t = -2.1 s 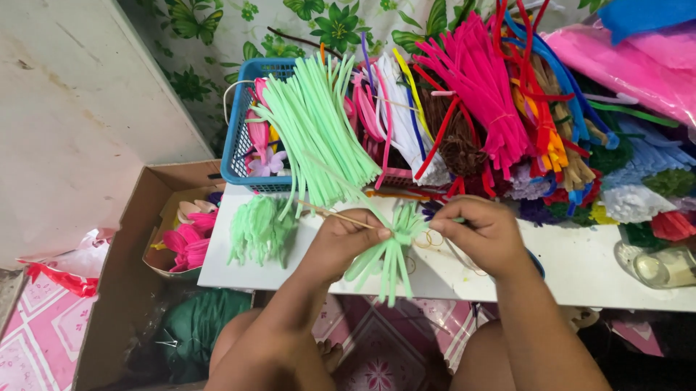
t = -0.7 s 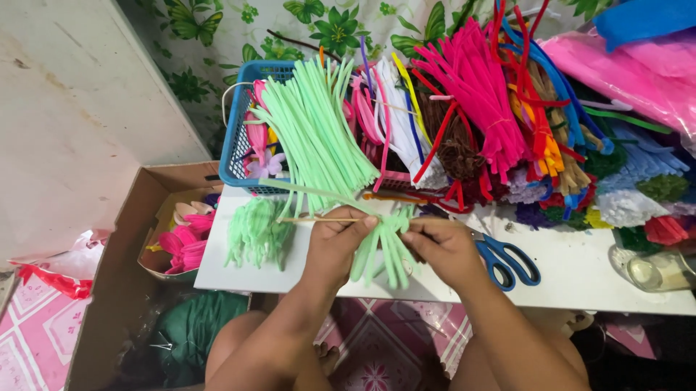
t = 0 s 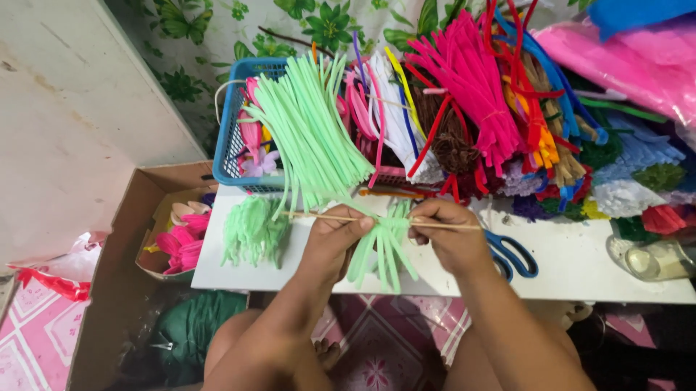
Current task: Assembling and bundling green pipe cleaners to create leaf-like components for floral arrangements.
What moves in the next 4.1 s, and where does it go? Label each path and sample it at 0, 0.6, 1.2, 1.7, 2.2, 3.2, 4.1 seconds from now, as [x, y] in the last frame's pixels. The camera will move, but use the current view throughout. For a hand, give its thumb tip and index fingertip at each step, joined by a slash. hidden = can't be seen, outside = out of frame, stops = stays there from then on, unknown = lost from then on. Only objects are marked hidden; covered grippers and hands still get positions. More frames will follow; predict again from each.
green pipe cleaner leaf: [385, 241] [396, 240] [407, 241] [420, 287] [430, 294] [429, 263] [427, 258]
thin wooden skewer: [381, 222] [368, 216] [373, 211] [372, 246] [371, 286] hidden hidden
left hand: [367, 221]/[365, 225] [382, 241]/[375, 234] [393, 231]/[391, 233] [395, 263]/[395, 265] [399, 261]/[398, 263] [399, 250]/[404, 250] [400, 259]/[401, 263]
right hand: [414, 220]/[411, 219] [412, 230]/[401, 221] [420, 226]/[411, 219] [426, 264]/[431, 265] [431, 268]/[434, 274] [442, 247]/[432, 250] [440, 244]/[436, 245]

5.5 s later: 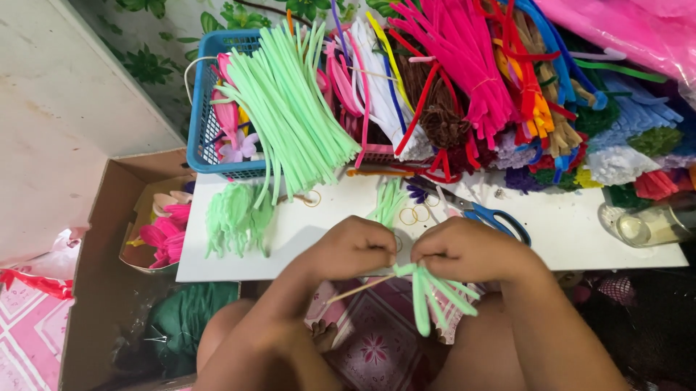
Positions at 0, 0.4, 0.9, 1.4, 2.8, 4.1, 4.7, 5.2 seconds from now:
green pipe cleaner leaf: [428, 288] [396, 231] [399, 224] [395, 241] [383, 232] [386, 219] [426, 211] [394, 217]
thin wooden skewer: [364, 287] [356, 187] [332, 191] [352, 209] hidden hidden [448, 250] hidden
left hand: [389, 256]/[388, 258] [383, 210]/[385, 217] [367, 209]/[369, 207] [398, 225]/[399, 214] [370, 224]/[372, 230] [372, 220]/[377, 205] [366, 230]/[369, 216] [386, 235]/[378, 238]
right hand: [429, 257]/[424, 262] [418, 217]/[407, 222] [414, 233]/[404, 222] [409, 227]/[404, 225] [400, 220]/[391, 207] [395, 225]/[389, 221] [444, 201]/[443, 201] [396, 213]/[393, 204]

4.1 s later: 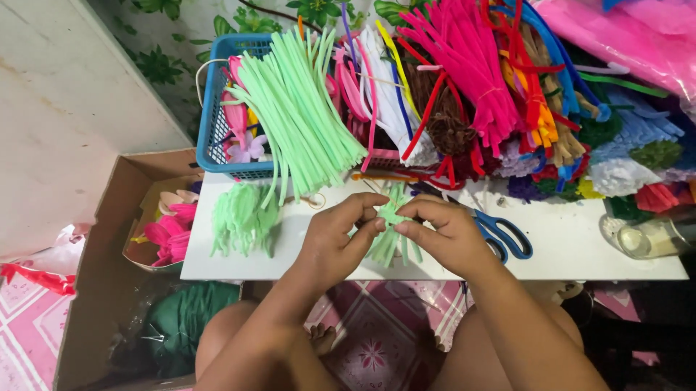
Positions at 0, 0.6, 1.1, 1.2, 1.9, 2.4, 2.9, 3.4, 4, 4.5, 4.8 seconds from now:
green pipe cleaner leaf: [391, 222] [431, 215] [399, 220] [396, 216] [399, 221] [392, 230] [397, 244] [397, 259] [396, 284] stops
left hand: [378, 222]/[383, 207] [371, 232]/[375, 219] [390, 238]/[382, 240] [384, 230]/[375, 235] [389, 230]/[380, 238] [409, 236]/[425, 222] [384, 251]/[386, 246] [396, 256]/[389, 266] [426, 282]/[413, 291] [414, 271]/[407, 281] [407, 267]/[403, 276]
right hand: [400, 228]/[394, 224] [449, 206]/[448, 206] [401, 217]/[398, 207] [406, 223]/[401, 215] [384, 256]/[373, 243] [378, 265]/[373, 279] [407, 254]/[420, 259] [423, 253]/[429, 254] [433, 265]/[417, 252] [430, 270]/[423, 260] [426, 266]/[423, 260]

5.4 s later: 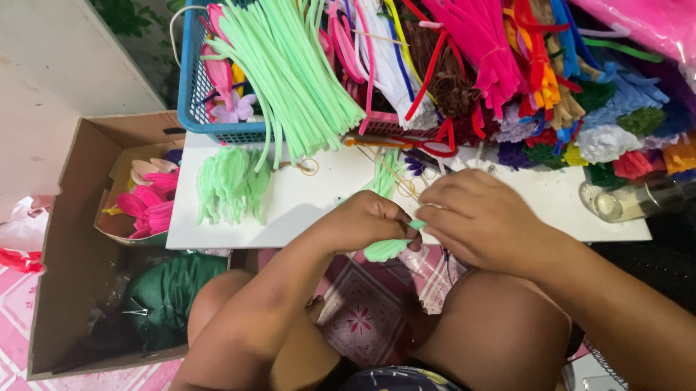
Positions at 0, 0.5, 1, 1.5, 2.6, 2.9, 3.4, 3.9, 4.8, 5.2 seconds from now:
green pipe cleaner leaf: [388, 247] [401, 231] [421, 219] [421, 226] [382, 238] [385, 214] [390, 177] [399, 207] [390, 201] [391, 192]
left hand: [405, 233]/[407, 236] [410, 229]/[411, 234] [410, 228]/[403, 235] [406, 231]/[399, 236] [392, 218]/[390, 228] [409, 243]/[392, 250] [392, 193]/[391, 191] [391, 201]/[395, 203] [382, 193]/[377, 197] [383, 198]/[379, 207]
right hand: [427, 226]/[424, 217] [440, 230]/[439, 222] [431, 222]/[432, 221] [421, 209]/[427, 207] [402, 207]/[420, 204] [417, 237]/[428, 230] [400, 210]/[410, 201] [411, 195]/[407, 187] [404, 200]/[403, 196] [405, 194]/[412, 201]

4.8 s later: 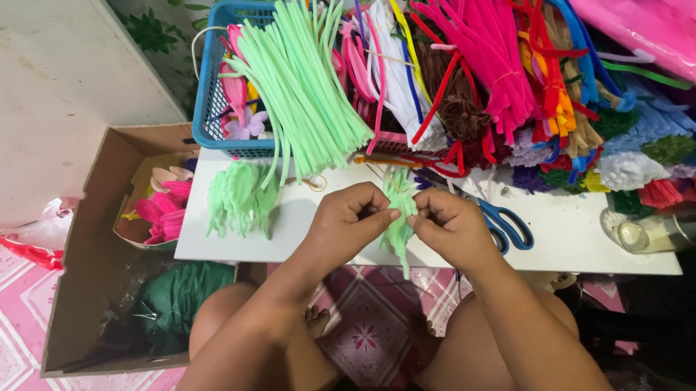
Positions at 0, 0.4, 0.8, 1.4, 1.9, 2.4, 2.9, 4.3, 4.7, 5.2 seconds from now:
green pipe cleaner leaf: [399, 223] [400, 214] [402, 215] [402, 238] [400, 246] [395, 267] [393, 218] [324, 216] [241, 163] hidden
left hand: [391, 215]/[386, 218] [392, 220]/[387, 228] [397, 228]/[383, 237] [392, 227]/[391, 230] [402, 239]/[396, 246] [405, 255]/[394, 259] [397, 211]/[390, 221] [313, 213]/[313, 209] [223, 161]/[224, 151] [268, 142]/[269, 137]
right hand: [413, 222]/[413, 217] [414, 216]/[421, 224] [417, 218]/[423, 234] [411, 212]/[406, 206] [423, 216]/[412, 210] [422, 241]/[411, 234] [407, 233]/[405, 225] [361, 248]/[359, 234] [400, 244]/[394, 238] [371, 179]/[367, 174]

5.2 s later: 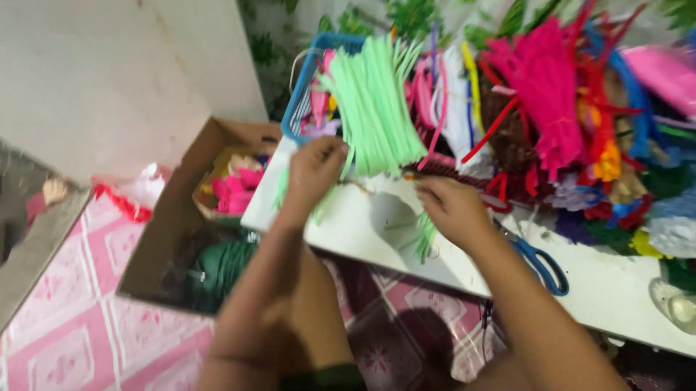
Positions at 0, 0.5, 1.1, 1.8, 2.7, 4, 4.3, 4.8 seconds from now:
long green pipe cleaner: hidden [410, 169] [447, 155] [428, 119] [378, 122] [392, 182] [375, 184] [414, 204]
left hand: [343, 153]/[344, 150] [397, 171]/[409, 154] [342, 141]/[356, 124] [424, 195]/[419, 196] [421, 194]/[416, 194] [384, 174]/[389, 170] [372, 173]/[375, 168] [415, 193]/[412, 196]
right hand: [424, 200]/[420, 196] [428, 179]/[429, 173] [548, 199]/[544, 186] [434, 203]/[434, 200] [429, 208]/[427, 205] [427, 216]/[423, 209] [420, 216]/[412, 207] [426, 206]/[424, 200]

